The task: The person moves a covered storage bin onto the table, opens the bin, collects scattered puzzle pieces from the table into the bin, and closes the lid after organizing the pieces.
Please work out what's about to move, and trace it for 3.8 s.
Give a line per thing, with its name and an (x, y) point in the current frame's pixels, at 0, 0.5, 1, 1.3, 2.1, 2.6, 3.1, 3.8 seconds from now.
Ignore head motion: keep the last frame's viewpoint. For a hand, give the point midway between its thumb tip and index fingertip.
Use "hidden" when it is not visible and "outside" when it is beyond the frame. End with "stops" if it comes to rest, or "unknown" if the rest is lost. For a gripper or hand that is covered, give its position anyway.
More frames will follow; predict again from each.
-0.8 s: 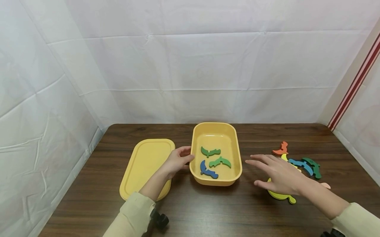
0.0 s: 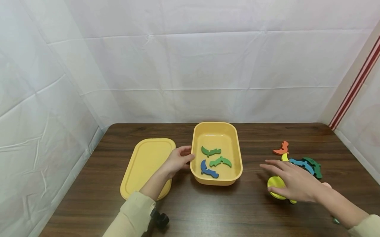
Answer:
round yellow puzzle piece: (278, 187) (278, 187) (278, 189) (277, 188) (276, 187) (273, 179) (271, 169) (268, 154)
right hand: (256, 174) (260, 183) (261, 184) (261, 185) (260, 185) (258, 177) (258, 168) (254, 153)

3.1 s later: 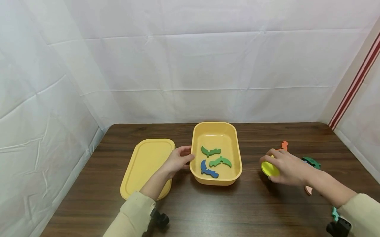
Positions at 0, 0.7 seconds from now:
round yellow puzzle piece: (271, 169) (267, 154)
right hand: (257, 168) (254, 153)

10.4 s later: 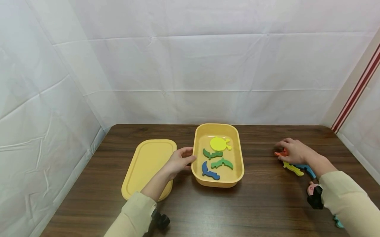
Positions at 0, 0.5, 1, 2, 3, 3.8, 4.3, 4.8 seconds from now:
orange curved puzzle piece: (283, 153) (280, 152) (274, 152) (273, 151) (271, 150) (271, 148) (269, 145) (268, 142)
right hand: (269, 150) (268, 150) (265, 150) (263, 150) (263, 151) (263, 148) (262, 146) (261, 144)

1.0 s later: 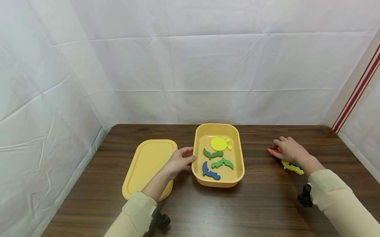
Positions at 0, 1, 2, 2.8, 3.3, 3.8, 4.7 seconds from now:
orange curved puzzle piece: (275, 151) (273, 151) (271, 150) (271, 148) (270, 145) (268, 142) (262, 139)
right hand: (266, 150) (263, 150) (264, 150) (264, 148) (262, 146) (261, 144) (255, 141)

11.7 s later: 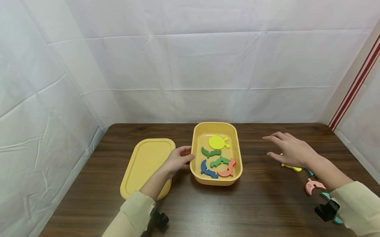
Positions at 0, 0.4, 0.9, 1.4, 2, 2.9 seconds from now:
yellow curved puzzle piece: (291, 167) (291, 167) (291, 167) (285, 162) (286, 162) (281, 163)
right hand: (258, 145) (263, 148) (267, 154) (271, 159) (272, 160) (268, 161)

